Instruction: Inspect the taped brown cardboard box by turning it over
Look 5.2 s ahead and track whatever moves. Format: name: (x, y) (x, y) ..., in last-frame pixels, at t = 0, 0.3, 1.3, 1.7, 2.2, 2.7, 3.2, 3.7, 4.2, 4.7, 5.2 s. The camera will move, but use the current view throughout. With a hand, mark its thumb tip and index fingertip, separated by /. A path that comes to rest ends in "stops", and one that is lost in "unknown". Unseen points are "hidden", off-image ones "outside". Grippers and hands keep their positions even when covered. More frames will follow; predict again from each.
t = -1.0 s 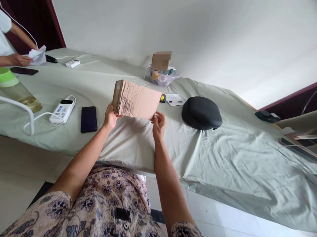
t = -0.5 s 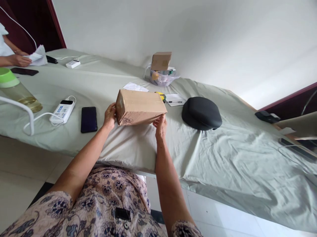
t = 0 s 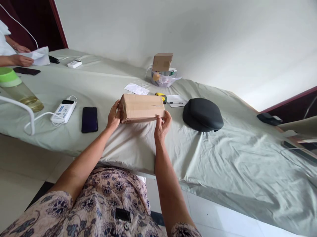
taped brown cardboard box: (142, 108) (143, 107) (141, 107) (133, 103) (133, 104) (138, 105) (143, 108) (145, 109) (145, 109) (142, 105) (138, 106)
left hand: (121, 109)/(120, 100) (124, 115)/(123, 100) (133, 116)/(120, 98) (120, 107)/(110, 95) (114, 104)/(112, 98) (115, 105)/(116, 100) (118, 107)/(121, 104) (119, 106)/(122, 104) (127, 113)/(122, 101) (133, 126)/(126, 102) unknown
right hand: (159, 116)/(165, 111) (154, 117)/(161, 113) (162, 116)/(160, 114) (155, 115)/(154, 115) (158, 116)/(156, 114) (163, 118)/(159, 113) (168, 122)/(168, 105) (166, 120)/(168, 106) (172, 117)/(165, 116) (160, 117)/(156, 113) (147, 120)/(149, 117)

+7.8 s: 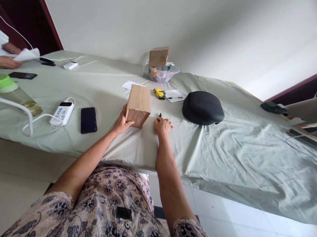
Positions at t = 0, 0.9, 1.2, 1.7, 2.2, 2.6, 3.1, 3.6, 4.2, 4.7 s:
black marker pen: (160, 117) (158, 123) (155, 125) (163, 123) (169, 124) (160, 118) (160, 120) stops
dark blue smartphone: (89, 120) (89, 120) (89, 120) (89, 120) (89, 120) (92, 119) (89, 118) (96, 117) (105, 114) (141, 123)
left hand: (133, 122)/(126, 104) (135, 121)/(127, 104) (135, 120)/(127, 104) (135, 120)/(127, 103) (135, 121)/(123, 102) (94, 108)/(89, 104) (84, 117)/(81, 120) unknown
right hand: (157, 121)/(156, 119) (153, 119)/(152, 117) (148, 119)/(147, 118) (157, 114)/(154, 121) (167, 116)/(160, 117) (152, 117)/(161, 113) (149, 120)/(161, 116) (155, 118)/(164, 114) (163, 111)/(158, 114) (142, 147)/(140, 142)

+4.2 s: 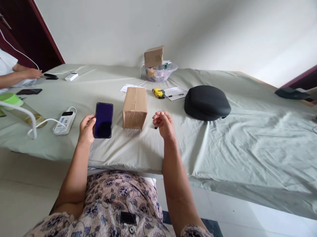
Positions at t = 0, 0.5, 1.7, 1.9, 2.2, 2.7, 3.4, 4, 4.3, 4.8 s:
dark blue smartphone: (104, 120) (139, 125) (100, 124) (96, 123) (96, 123) (93, 124) stops
left hand: (98, 118)/(96, 116) (131, 125)/(130, 123) unknown
right hand: (160, 111)/(156, 115) (142, 149)/(141, 144) (159, 118)/(159, 116) (156, 121)/(157, 120) (156, 120)/(158, 120) (143, 120)/(149, 109) (139, 124)/(143, 113) (133, 124)/(136, 115) (134, 122)/(136, 115) (145, 115)/(153, 109)

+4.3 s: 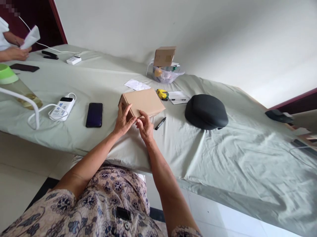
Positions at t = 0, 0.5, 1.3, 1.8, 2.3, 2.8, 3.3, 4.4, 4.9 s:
taped brown cardboard box: (142, 105) (143, 106) (140, 107) (146, 105) (149, 101) (150, 103) (142, 103) (146, 106) (139, 105)
left hand: (135, 118)/(130, 104) (134, 115)/(131, 107) (115, 103)/(119, 99) (122, 106)/(123, 98) (126, 111)/(126, 97) (134, 120)/(126, 98) (134, 120)/(116, 97) (130, 115)/(124, 102) (137, 120)/(128, 104)
right hand: (137, 119)/(139, 112) (148, 114)/(156, 108) (162, 113)/(155, 116) (170, 113)/(163, 113) (169, 113)/(164, 114) (159, 114)/(170, 108) (142, 117)/(162, 109) (159, 113)/(165, 110) (146, 117)/(156, 106)

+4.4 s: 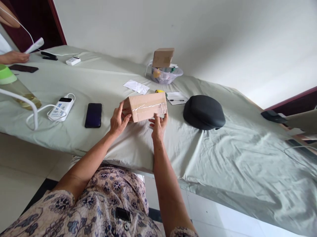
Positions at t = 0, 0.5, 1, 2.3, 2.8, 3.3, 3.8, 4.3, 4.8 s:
taped brown cardboard box: (145, 107) (140, 105) (139, 104) (143, 108) (139, 109) (140, 109) (144, 112) (133, 108) (136, 107)
left hand: (130, 115)/(123, 103) (136, 120)/(127, 104) (136, 120)/(127, 107) (132, 118)/(138, 115) (129, 113)/(131, 112) (131, 116)/(128, 106) (134, 119)/(133, 112) (124, 112)/(123, 103) (137, 123)/(132, 109)
right hand: (158, 113)/(164, 111) (145, 118)/(155, 107) (135, 124)/(150, 107) (142, 120)/(154, 110) (143, 118)/(145, 114) (138, 120)/(138, 117) (158, 115)/(158, 114) (140, 120)/(141, 118) (138, 120)/(140, 116)

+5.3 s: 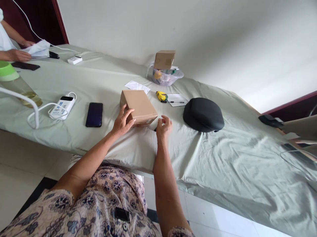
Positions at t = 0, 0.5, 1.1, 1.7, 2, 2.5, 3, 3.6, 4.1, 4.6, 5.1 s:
taped brown cardboard box: (138, 107) (138, 106) (139, 105) (137, 107) (136, 104) (141, 104) (138, 104) (139, 104) (146, 107) (145, 111) (144, 110)
black marker pen: (156, 129) (169, 124) (169, 127) (169, 127) (169, 127) (169, 127) (169, 127) (169, 127) (169, 127) hidden hidden
left hand: (134, 119)/(133, 110) (128, 114)/(130, 108) (131, 116)/(130, 110) (127, 110)/(125, 106) (122, 107)/(121, 104) (122, 108)/(122, 108) (121, 108)/(121, 112) (140, 124)/(126, 103) (143, 128)/(133, 110) (135, 126)/(129, 108) (126, 116)/(119, 100)
right hand: (159, 119)/(159, 117) (164, 128)/(164, 124) (142, 117)/(148, 115) (149, 117)/(150, 113) (149, 117)/(149, 114) (143, 119)/(154, 108) (132, 123)/(143, 110) (139, 121)/(143, 110) (140, 123)/(144, 116) (165, 115)/(170, 114) (169, 115)/(163, 117)

